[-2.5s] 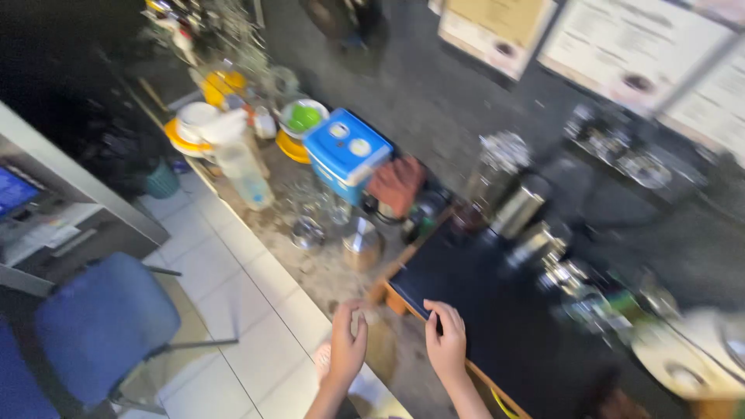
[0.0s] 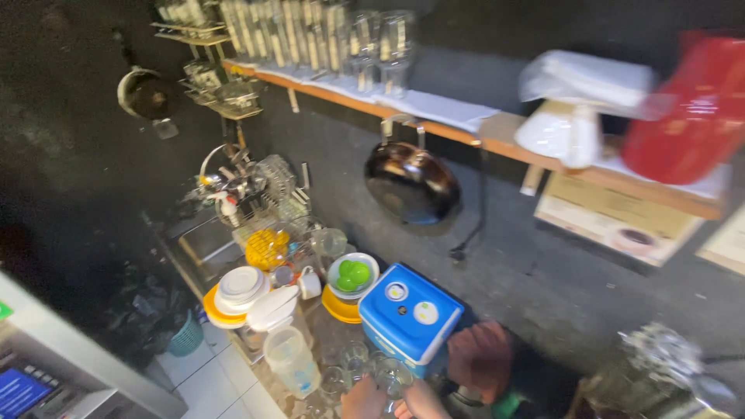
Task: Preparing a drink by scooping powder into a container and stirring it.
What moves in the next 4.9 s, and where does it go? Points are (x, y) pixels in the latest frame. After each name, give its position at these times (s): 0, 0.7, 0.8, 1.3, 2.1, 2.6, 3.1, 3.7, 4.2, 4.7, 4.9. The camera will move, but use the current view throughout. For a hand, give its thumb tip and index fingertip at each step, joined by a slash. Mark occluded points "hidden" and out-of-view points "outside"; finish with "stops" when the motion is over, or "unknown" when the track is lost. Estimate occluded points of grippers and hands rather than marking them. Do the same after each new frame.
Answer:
clear drinking glass: (392, 378) outside outside outside outside stops
steel coffee drip filter: outside outside outside outside outside outside (361, 418) outside (400, 406) outside outside
metal spoon: hidden hidden hidden outside hidden hidden (356, 399) (350, 399) (395, 387) outside outside
left hand: (383, 386)/(365, 374) outside outside outside outside outside outside outside/(349, 408) outside/(389, 385) outside outside
right hand: (401, 397)/(397, 406) outside outside outside outside outside outside/(372, 400) (355, 406)/(360, 380) (403, 395)/(411, 368) outside outside

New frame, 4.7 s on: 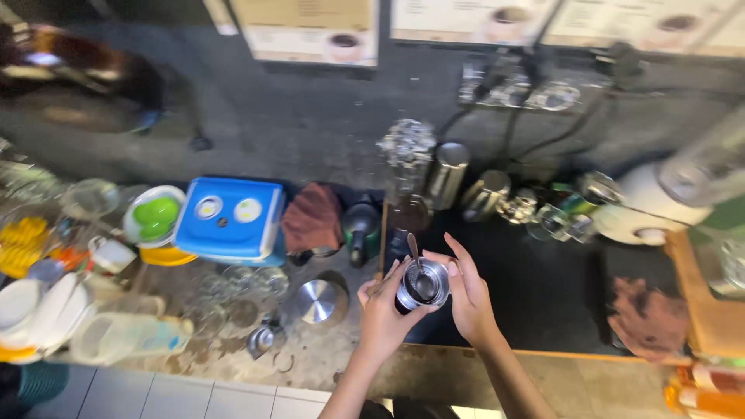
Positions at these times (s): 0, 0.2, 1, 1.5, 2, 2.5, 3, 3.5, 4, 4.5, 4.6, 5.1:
steel coffee drip filter: (423, 284) (442, 281) (431, 254) stops
metal spoon: (417, 260) (444, 255) (436, 236) (436, 236) hidden hidden hidden hidden hidden hidden hidden hidden
translucent plastic bottle with blue print: (128, 338) (128, 338) (128, 338) (128, 338) (128, 338) (138, 328) (141, 340) (162, 388) (243, 407) (273, 385) stops
left hand: (434, 310)/(409, 263) (453, 306)/(433, 259) (353, 314)/(310, 288) outside outside (157, 342)/(97, 341) (147, 351)/(101, 346) (174, 397)/(123, 398) outside/(216, 408) (285, 392)/(239, 376) (281, 386)/(239, 369) (270, 366)/(236, 346)
right hand: (452, 264)/(447, 236) (477, 266)/(471, 237) (437, 274)/(443, 244) (218, 321)/(198, 300) (132, 342)/(105, 316) (162, 337)/(134, 299) (165, 347)/(136, 315) (189, 387)/(153, 359) outside/(234, 377) (281, 405)/(267, 350) (277, 402)/(265, 343) (273, 379)/(263, 327)

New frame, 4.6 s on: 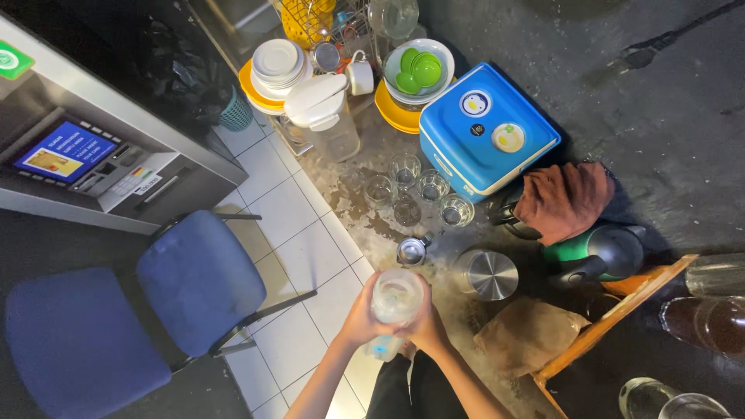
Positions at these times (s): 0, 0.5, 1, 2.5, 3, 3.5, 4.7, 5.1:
translucent plastic bottle with blue print: (393, 308) (389, 303) (386, 306) (380, 309) (381, 310) (386, 301) (361, 214) (360, 218)
left hand: (403, 326)/(381, 271) (404, 298)/(390, 250) (403, 291)/(393, 250) (404, 288)/(397, 249) (406, 287)/(399, 249) (405, 288)/(397, 243) (380, 237)/(341, 195) (381, 240)/(342, 199)
right hand: (386, 328)/(415, 275) (392, 303)/(420, 257) (389, 302)/(418, 261) (387, 298)/(416, 263) (387, 297)/(415, 263) (389, 297)/(421, 258) (371, 238)/(368, 184) (372, 240)/(370, 189)

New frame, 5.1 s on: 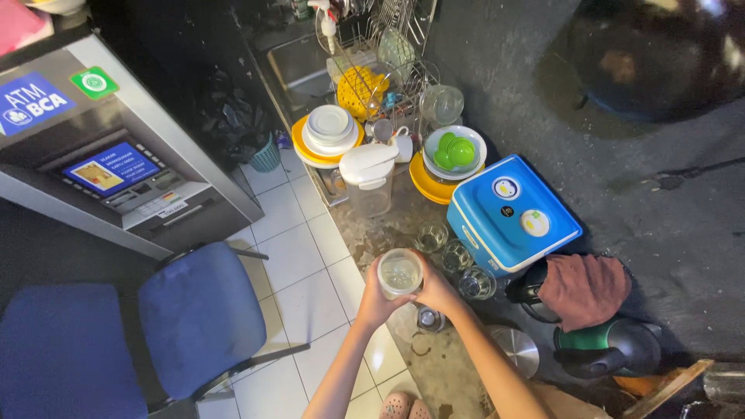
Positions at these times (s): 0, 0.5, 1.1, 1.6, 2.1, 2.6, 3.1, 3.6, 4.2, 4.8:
small steel pitcher: (430, 318) (429, 313) (428, 332) (435, 346) outside outside outside outside outside outside
left hand: (416, 299)/(383, 255) (406, 302)/(377, 293) (417, 312)/(421, 317) (429, 327)/(435, 329) outside/(530, 412) outside outside outside outside/(537, 404) (520, 402)/(506, 335)
right hand: (405, 298)/(410, 249) (429, 297)/(437, 284) (440, 332)/(446, 336) (448, 355)/(454, 358) outside outside outside outside outside (493, 381)/(535, 341)

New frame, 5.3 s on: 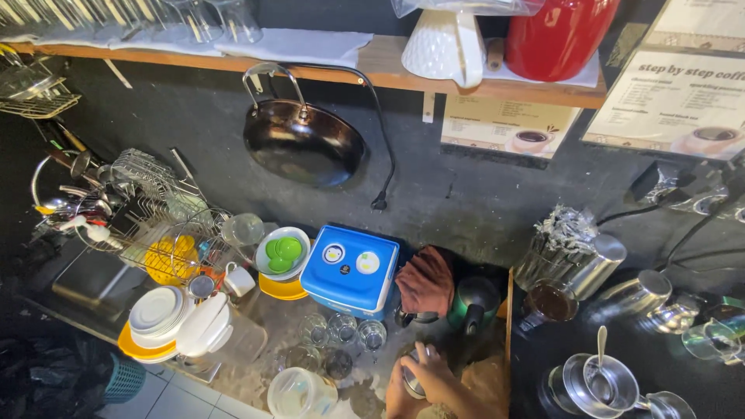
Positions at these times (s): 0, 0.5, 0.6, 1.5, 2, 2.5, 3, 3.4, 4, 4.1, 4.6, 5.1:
round steel jar lid: (420, 372) (420, 383) (419, 370) (418, 364) (418, 370) (422, 369) (508, 395) outside outside outside outside outside
glass jar of brown powder: (411, 369) hidden hidden hidden hidden hidden (427, 370) stops
right hand: (427, 394)/(404, 360) (399, 371)/(408, 346) (406, 380)/(416, 349) (405, 371)/(404, 336) (415, 397)/(403, 348) (421, 395)/(415, 351) outside/(575, 389) outside outside outside outside outside

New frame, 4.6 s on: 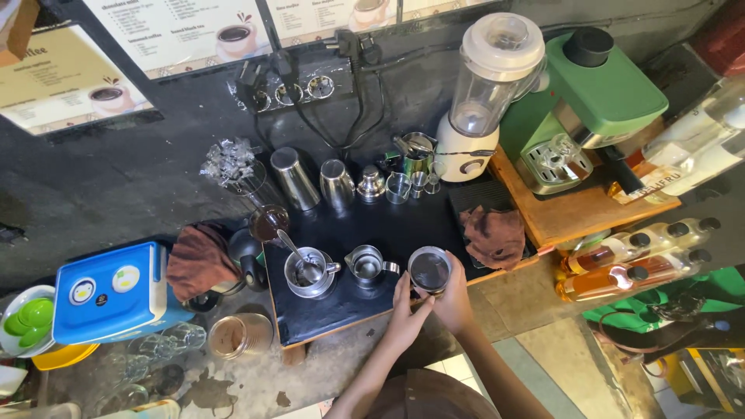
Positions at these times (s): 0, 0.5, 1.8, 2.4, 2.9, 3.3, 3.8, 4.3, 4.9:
steel coffee drip filter: (309, 271) (309, 271) (304, 265) (323, 261) stops
metal spoon: (291, 247) (291, 247) (300, 267) (221, 328) (221, 326) (229, 335) hidden hidden (245, 345)
round steel jar lid: (430, 270) (439, 256) stops
glass jar of brown powder: (240, 335) (240, 335) (240, 335) (240, 335) (235, 333) (235, 341) (217, 339) stops
left hand: (431, 299)/(406, 271) (339, 309)/(338, 299) (283, 289)/(256, 282) (215, 391)/(213, 393) (223, 349)/(221, 356) (234, 356)/(221, 361) (226, 361)/(204, 363) stops
right hand: (416, 288)/(450, 252) (386, 267)/(379, 231) (281, 263)/(277, 258) (219, 315)/(218, 312) (204, 328)/(206, 323) (210, 333)/(210, 328) (222, 349)/(214, 340) (232, 354)/(227, 349) (229, 346)/(230, 343)

